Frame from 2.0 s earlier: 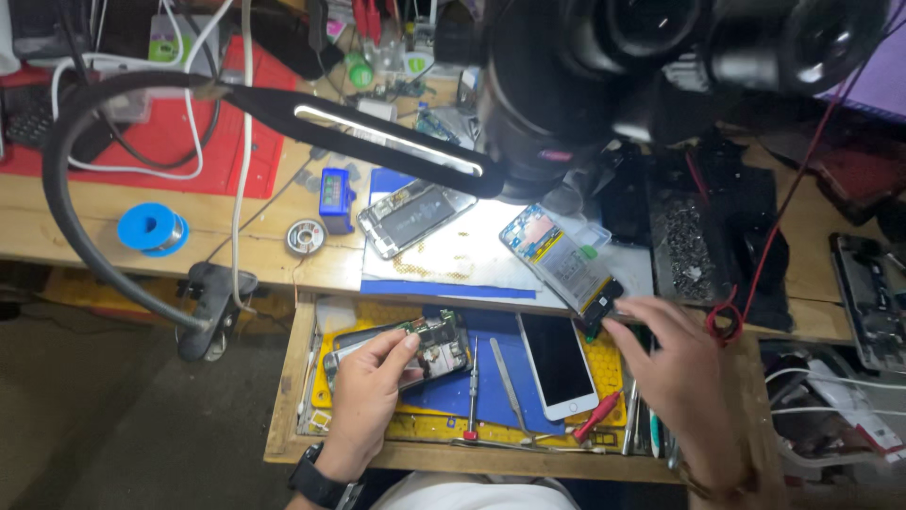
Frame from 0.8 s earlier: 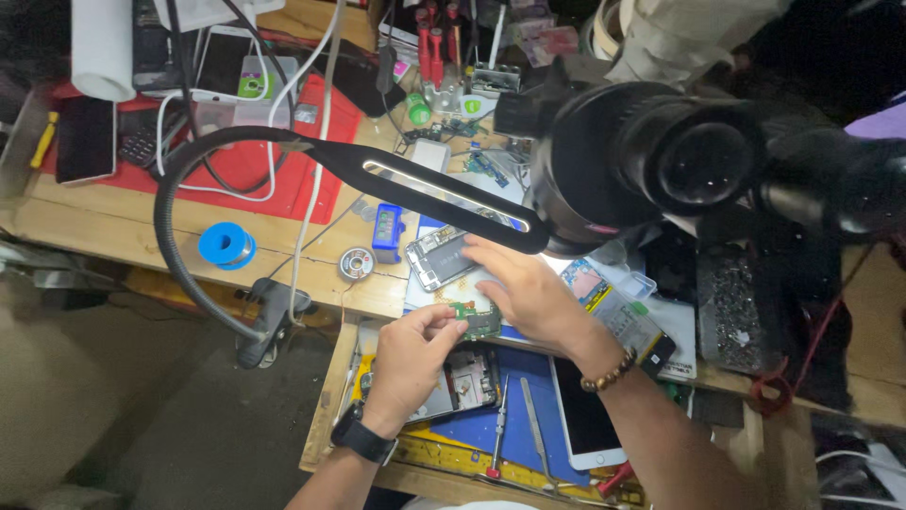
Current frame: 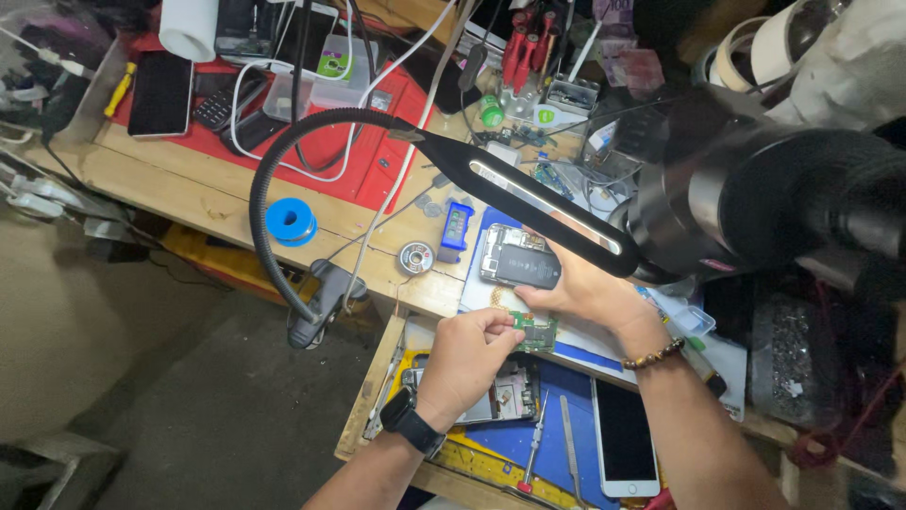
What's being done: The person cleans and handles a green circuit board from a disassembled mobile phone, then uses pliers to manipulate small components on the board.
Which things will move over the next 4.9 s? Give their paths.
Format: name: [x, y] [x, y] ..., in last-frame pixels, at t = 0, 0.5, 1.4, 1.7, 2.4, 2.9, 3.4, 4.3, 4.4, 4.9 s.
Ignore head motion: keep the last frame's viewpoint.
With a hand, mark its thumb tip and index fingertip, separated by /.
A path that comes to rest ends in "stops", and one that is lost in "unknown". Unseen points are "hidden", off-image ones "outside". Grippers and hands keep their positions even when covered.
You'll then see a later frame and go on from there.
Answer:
green circuit board: [534, 331] [528, 325] [529, 323] [520, 320] [532, 325] [541, 336] [568, 331] [561, 325] [563, 325] [575, 323]
opened phone with black battery: [521, 262] [532, 260] [432, 118] [396, 129] [406, 135] stops
left hand: [519, 332]/[515, 322] [518, 328]/[514, 317] [518, 328]/[513, 322] [517, 322]/[511, 315] [517, 326]/[512, 304] [524, 329]/[528, 308] [547, 305]/[560, 299] [546, 300]/[549, 299] [547, 302]/[548, 301] [550, 318]/[552, 297]
right hand: [519, 292]/[529, 222] [523, 289]/[540, 234] [431, 165]/[449, 115] [395, 160]/[406, 130] [424, 180]/[427, 151] [575, 350]/[583, 313] [575, 355]/[595, 334] [579, 350]/[591, 335] [580, 351]/[591, 337] [588, 349]/[603, 335]

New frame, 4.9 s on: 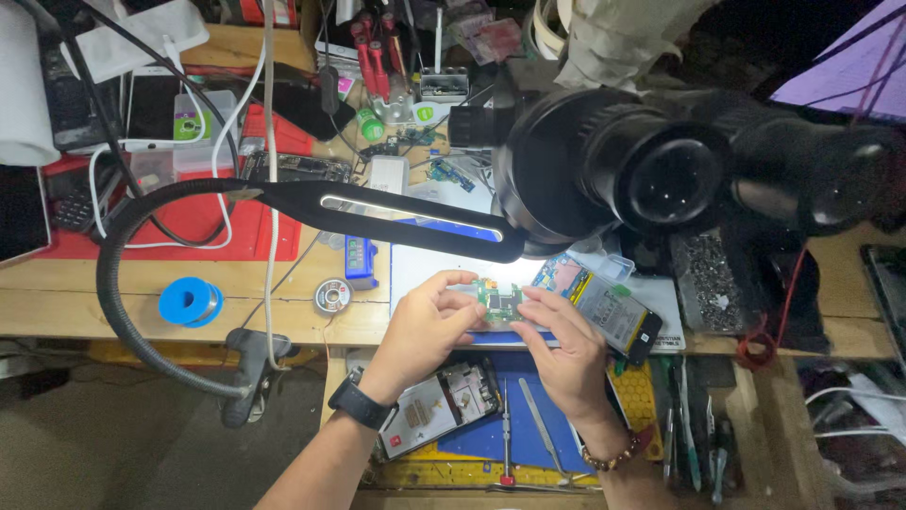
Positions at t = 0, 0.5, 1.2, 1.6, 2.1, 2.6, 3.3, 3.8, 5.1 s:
left hand: [474, 306]/[474, 283] [485, 304]/[483, 266] [486, 306]/[488, 271] [484, 307]/[488, 271] [485, 307]/[487, 272] [487, 307]/[486, 278] [485, 307]/[487, 277] [486, 307]/[486, 279] [485, 309]/[484, 284]

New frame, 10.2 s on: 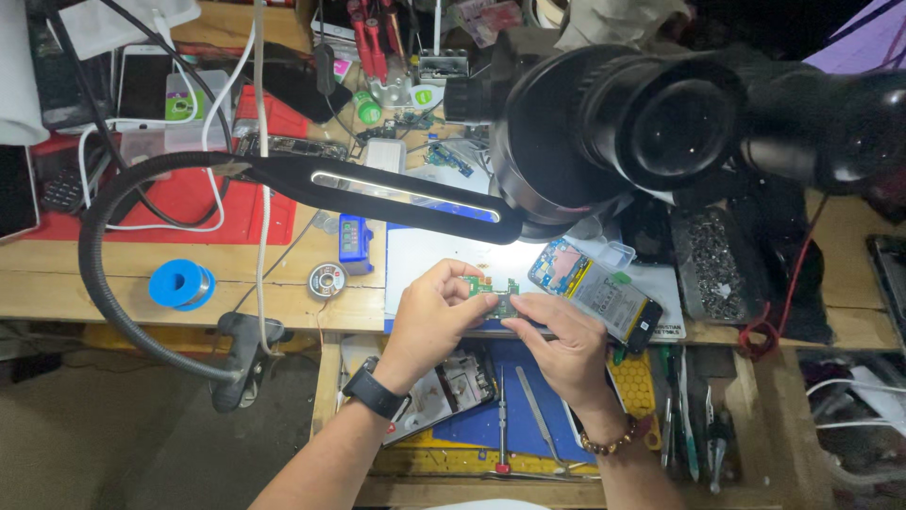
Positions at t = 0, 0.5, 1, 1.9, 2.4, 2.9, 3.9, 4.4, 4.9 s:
green circuit board: [493, 299] [497, 296] [499, 294] [494, 296] [470, 305] [468, 335] stops
metal tweezers: [537, 411] [537, 411] [537, 411] [613, 360] [558, 312] [552, 346] [534, 358] stops
left hand: [490, 296]/[483, 280] [485, 295]/[487, 278] [484, 294]/[492, 274] [477, 289]/[481, 274] [459, 321]/[453, 288] [450, 347]/[446, 330] stops
right hand: [508, 321]/[516, 300] [519, 316]/[522, 280] [529, 299]/[528, 275] [584, 365]/[576, 367] [528, 315]/[526, 300] [521, 344]/[522, 327] [506, 348]/[507, 333] stops

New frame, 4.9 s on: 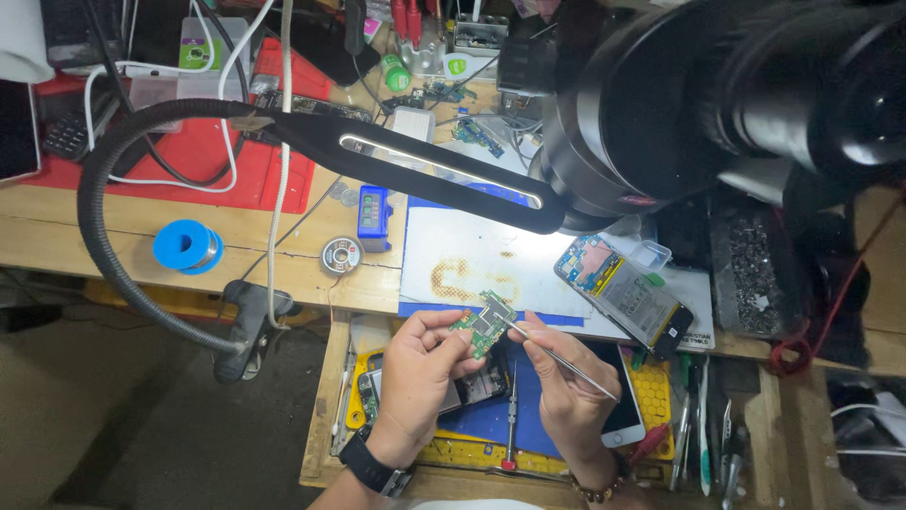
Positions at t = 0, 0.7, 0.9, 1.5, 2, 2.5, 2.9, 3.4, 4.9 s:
metal tweezers: [559, 360] [557, 361] [557, 360] [559, 358] [557, 354] [559, 352] [558, 352] [555, 350] [551, 336]
left hand: [465, 333]/[465, 315] [465, 334]/[464, 316] [465, 334]/[465, 316] [464, 333]/[464, 315] [469, 324]/[484, 313] stops

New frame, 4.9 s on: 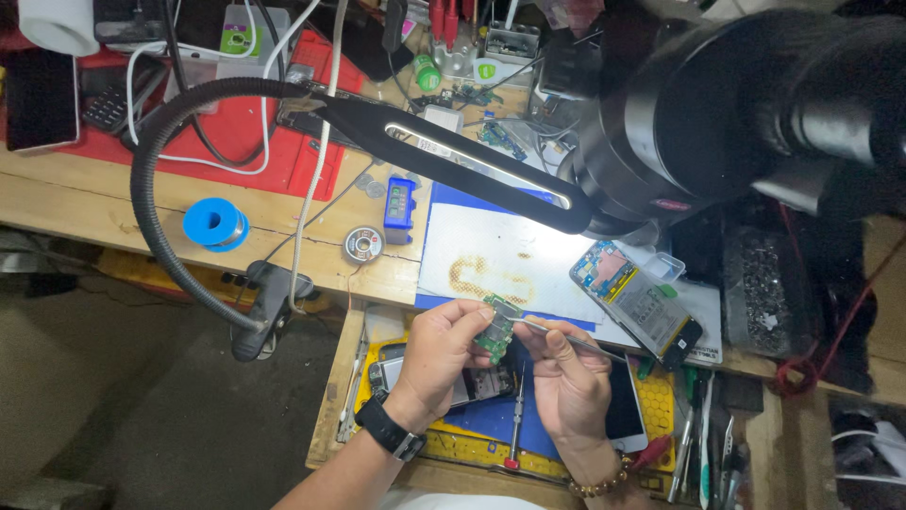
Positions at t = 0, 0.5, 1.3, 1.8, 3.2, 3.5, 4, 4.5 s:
metal tweezers: [566, 337] [576, 330] [572, 335] [572, 335] [577, 335] [575, 348] [569, 367] [558, 418]
left hand: [487, 312]/[497, 316] [491, 318]/[501, 317] [479, 310]/[501, 314] [482, 310]/[503, 310] [494, 329]/[509, 309] [491, 327]/[504, 306] [490, 323]/[504, 304] [488, 320]/[502, 303]
right hand: [557, 336]/[548, 324] [560, 327]/[553, 317] [552, 334]/[548, 323] [553, 333]/[546, 324] [557, 333]/[551, 325] [548, 346]/[545, 333] [535, 353]/[537, 342] [516, 363]/[519, 356]

